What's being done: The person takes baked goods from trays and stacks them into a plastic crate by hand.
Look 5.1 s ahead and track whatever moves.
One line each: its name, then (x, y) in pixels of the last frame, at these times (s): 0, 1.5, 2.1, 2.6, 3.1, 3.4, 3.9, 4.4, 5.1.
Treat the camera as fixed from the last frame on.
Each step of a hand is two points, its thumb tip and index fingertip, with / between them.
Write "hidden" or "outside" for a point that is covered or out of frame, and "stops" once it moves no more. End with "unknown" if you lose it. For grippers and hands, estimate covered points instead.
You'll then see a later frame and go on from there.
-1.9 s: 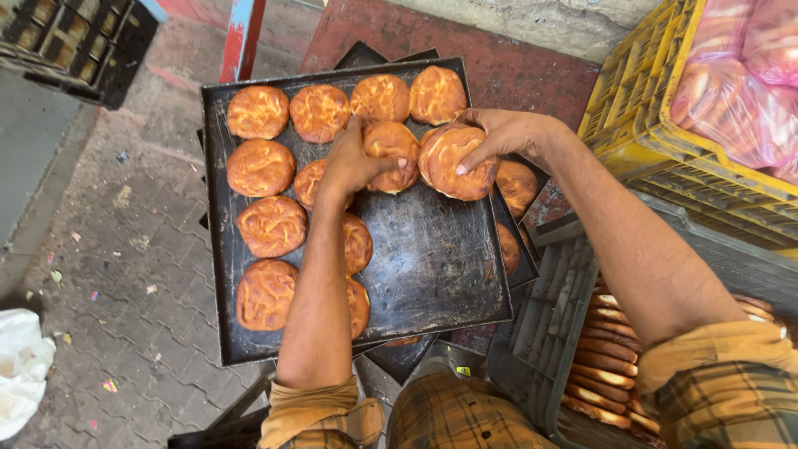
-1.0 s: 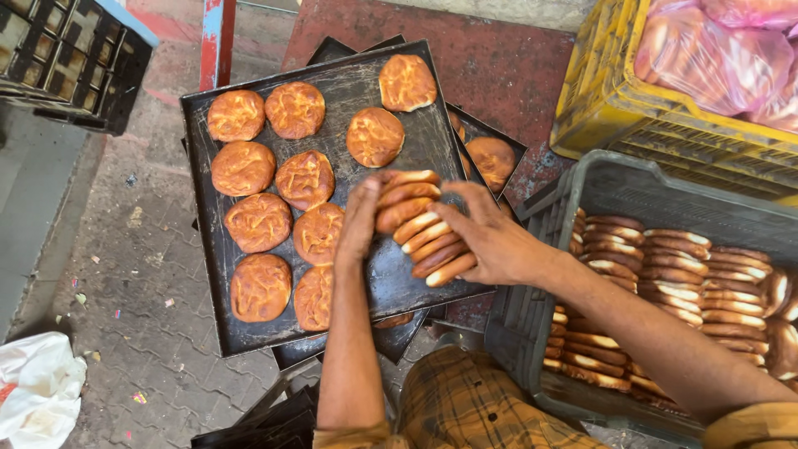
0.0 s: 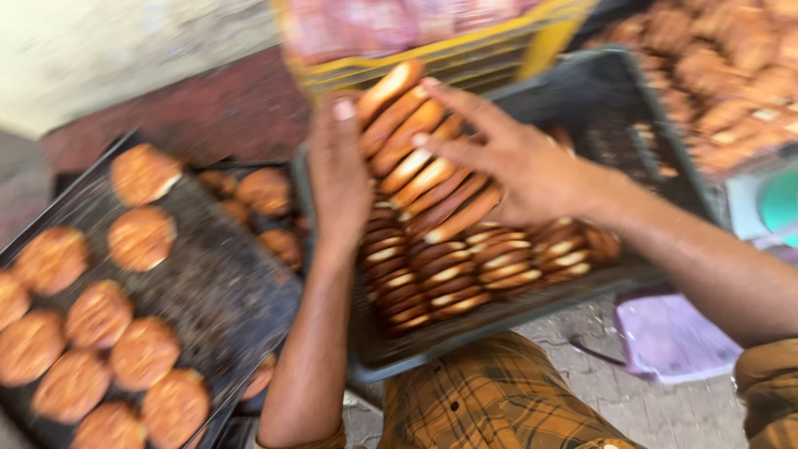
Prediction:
stack of golden buns: (424, 156) (556, 114) (564, 140) stops
round golden bun: (141, 238) (141, 238) (141, 238) (141, 238) (141, 238) (141, 238) (141, 238) (185, 269) hidden
round golden bun: (98, 314) (98, 314) (98, 314) (98, 314) (98, 314) (138, 352) hidden hidden hidden
round golden bun: (71, 387) (71, 387) (71, 387) (71, 387) (71, 387) (71, 387) (71, 387) (151, 416) hidden
round golden bun: (145, 353) (145, 353) (145, 353) (145, 353) (190, 360) (161, 337) (189, 347) (212, 263) (186, 290)
round golden bun: (110, 430) (110, 430) (110, 430) (110, 430) (110, 430) outside hidden hidden hidden
round golden bun: (176, 407) (176, 407) (176, 407) (176, 407) (223, 414) outside outside (127, 421) (147, 393)
left hand: (342, 113)/(371, 108) (539, 122)/(515, 112) (492, 139)/(486, 141) (157, 406)/(115, 425) (234, 402)/(186, 418) (186, 440)/outside outside (135, 410)/(92, 438) (149, 382)/(111, 385)
right hand: (457, 234)/(410, 140) (580, 180)/(543, 111) (570, 181)/(542, 88) (290, 323)/(240, 288) (184, 388)/(164, 344) (168, 350)/(167, 325) (199, 358)/(175, 322) (214, 269)/(190, 231) (189, 299)/(166, 272)

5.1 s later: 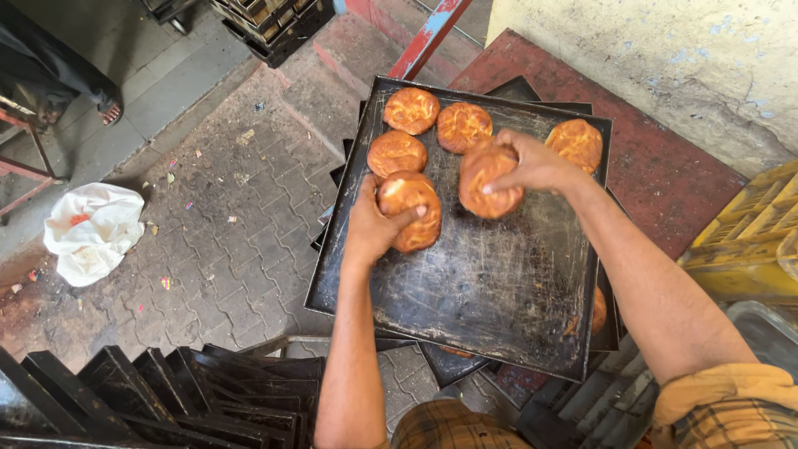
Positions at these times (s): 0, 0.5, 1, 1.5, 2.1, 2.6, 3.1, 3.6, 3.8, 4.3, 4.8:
round golden bun: (490, 181) (448, 122) (459, 141) (493, 174) (472, 260) (507, 267) outside outside outside outside outside
round golden bun: (409, 210) (411, 218) (366, 153) (398, 154) (456, 212) (505, 210) outside outside outside outside outside
left hand: (426, 211)/(393, 173) (424, 218)/(386, 192) (374, 150)/(354, 133) (412, 149)/(376, 137) (422, 190)/(444, 183) (466, 180)/(471, 181) outside outside outside outside outside
right hand: (486, 189)/(487, 150) (446, 121)/(477, 99) (457, 141)/(485, 119) (488, 178)/(511, 150) (472, 297)/(483, 207) (487, 307)/(513, 206) outside outside outside outside outside

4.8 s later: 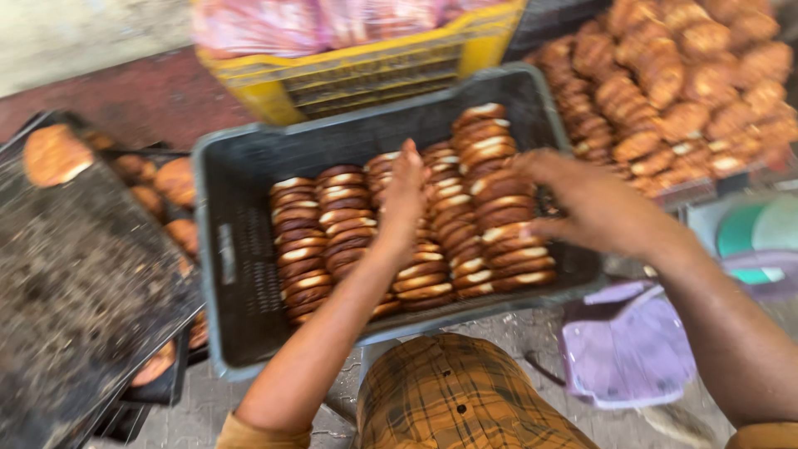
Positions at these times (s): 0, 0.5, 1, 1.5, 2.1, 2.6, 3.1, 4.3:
black baking tray: (75, 287) (75, 287) (75, 287) (75, 287) (75, 287) (75, 287) (75, 287) (102, 317)
round golden bun: outside outside (0, 282) (45, 240) (290, 172) (432, 152) (429, 149) hidden
round golden bun: (56, 155) (56, 155) (120, 171) (70, 214) (293, 168) (438, 149) (431, 148) hidden
left hand: (413, 157)/(408, 143) outside (1, 285)/outside (43, 245)/(19, 236) (266, 157)/(262, 145) (436, 172)/(418, 133) (426, 178)/(399, 144) outside
right hand: (520, 234)/(509, 159) (235, 262)/(201, 221) (150, 185)/(130, 145) (102, 220)/(83, 191) (315, 184)/(292, 136) (445, 155)/(435, 125) (444, 149)/(448, 124) (230, 258)/(252, 233)

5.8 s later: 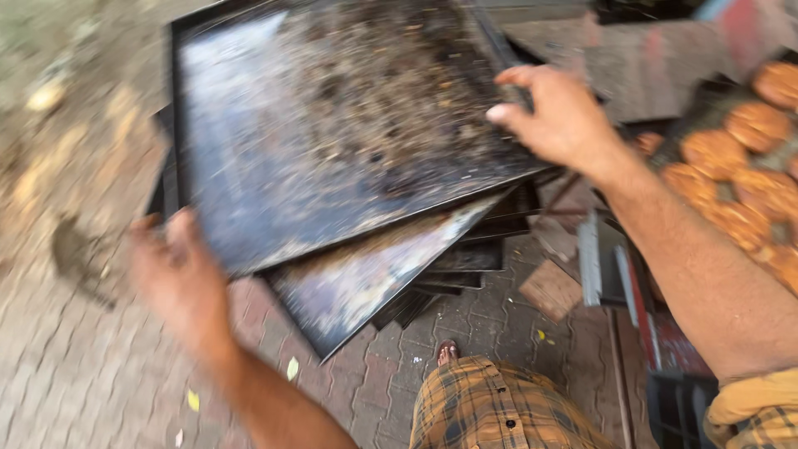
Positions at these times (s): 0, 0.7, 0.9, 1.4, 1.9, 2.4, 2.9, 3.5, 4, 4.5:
round golden bun: hidden (577, 216) (558, 227) (565, 268) (565, 225) (610, 165) (604, 185) (581, 179) (597, 187) (583, 126)
round golden bun: hidden (638, 256) (638, 256) (645, 285) (644, 303) (661, 233) (643, 249) (700, 229) (663, 186) (654, 205)
round golden bun: hidden (664, 212) (664, 212) (664, 212) (632, 228) hidden hidden hidden hidden hidden
round golden bun: hidden (722, 236) (722, 236) (722, 236) (722, 236) (702, 237) hidden hidden hidden hidden
round golden bun: hidden (683, 163) (683, 163) (683, 163) (683, 163) (683, 163) (657, 154) hidden hidden hidden
round golden bun: hidden (716, 176) (716, 176) (716, 176) (716, 176) (716, 176) (716, 176) (716, 176) (660, 180) hidden
round golden bun: hidden (682, 104) (682, 104) (682, 104) (682, 104) (682, 104) (623, 105) (595, 123) (595, 123) (571, 132)
left hand: (186, 212)/(151, 217) (589, 276)/(583, 243) (565, 238)/(545, 194) (567, 279)/(555, 229) (569, 232)/(544, 194) (613, 180)/(596, 129) (607, 191)/(581, 141) (581, 183)/(572, 142) (595, 200)/(585, 149) (592, 123)/(564, 84)
right hand: (500, 112)/(507, 80) (705, 271)/(698, 250) (625, 277)/(632, 242) (602, 290)/(642, 239) (619, 301)/(629, 256) (638, 246)/(652, 216) (618, 262)/(626, 204) (659, 255)/(663, 206) (647, 193)/(661, 155) (635, 225)/(646, 162)

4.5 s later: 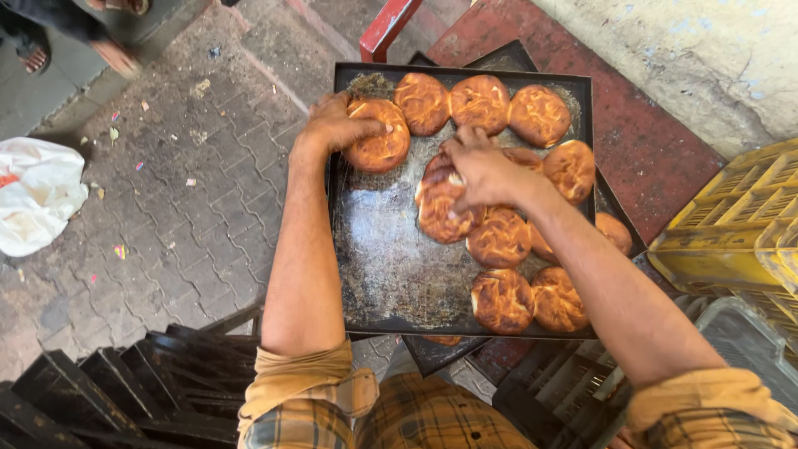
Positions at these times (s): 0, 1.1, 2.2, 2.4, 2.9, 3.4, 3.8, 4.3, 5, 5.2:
round golden bun: (377, 135) (529, 158) (456, 175) (457, 175) (679, 198) outside outside outside outside outside
round golden bun: (449, 206) (605, 152) (463, 247) (464, 237) (663, 290) outside outside outside outside outside
round golden bun: (569, 171) (601, 155) hidden hidden hidden hidden hidden hidden hidden hidden
left hand: (383, 130)/(348, 94) (530, 157)/(502, 120) (455, 199)/(431, 134) (428, 160)/(428, 135) (604, 137)/(608, 136) outside (787, 374)/(755, 349) outside/(791, 355) outside/(796, 350) (797, 356)/(784, 356)
right hand: (459, 217)/(448, 149) (591, 158)/(590, 131) (442, 274)/(436, 219) (451, 266)/(454, 192) (556, 307)/(648, 224) outside outside outside outside outside

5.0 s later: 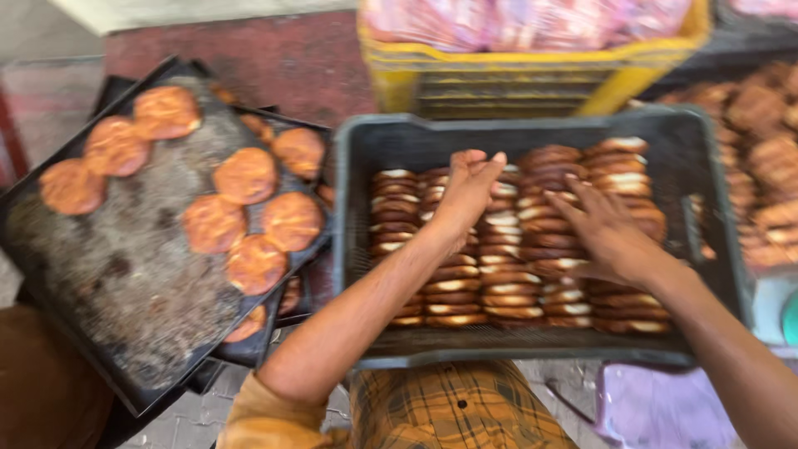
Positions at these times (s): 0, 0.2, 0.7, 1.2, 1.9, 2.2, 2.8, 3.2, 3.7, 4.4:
round golden bun: (72, 186) (72, 186) (72, 186) (72, 186) (72, 186) (72, 186) (72, 186) (86, 321) (93, 329) (82, 325)
round golden bun: (117, 146) (117, 146) (117, 146) (117, 146) (117, 146) (117, 146) (88, 203) hidden hidden hidden
round golden bun: (166, 112) (166, 112) (166, 112) (166, 112) (166, 112) (166, 112) (135, 159) hidden hidden hidden
round golden bun: (213, 224) (213, 224) (213, 224) (227, 261) hidden hidden hidden hidden hidden hidden
round golden bun: (244, 176) (244, 176) (244, 176) (241, 210) hidden hidden hidden hidden hidden hidden
round golden bun: (256, 263) (256, 263) (281, 295) (248, 255) (249, 293) (149, 229) (121, 236) (140, 271) (70, 332) (53, 329)
round golden bun: (292, 221) (292, 221) (312, 259) (287, 221) (275, 265) (176, 191) (176, 182) (188, 224) (172, 202) (198, 200)
left hand: (499, 159)/(484, 158) (380, 205)/(403, 201) (297, 302)/(248, 291) (256, 266)/(227, 246) (252, 309)/(219, 281) (150, 240)/(107, 209) (122, 238)/(53, 204) (140, 264)/(103, 248) (72, 343)/(37, 315) (42, 324)/(37, 314)
right hand: (576, 280)/(553, 195) (560, 274)/(548, 186) (325, 277)/(287, 235) (299, 235)/(271, 203) (286, 278)/(244, 253) (178, 203)/(143, 172) (167, 191)/(137, 146) (204, 233)/(157, 203) (180, 224)/(155, 211) (197, 220)/(172, 195)

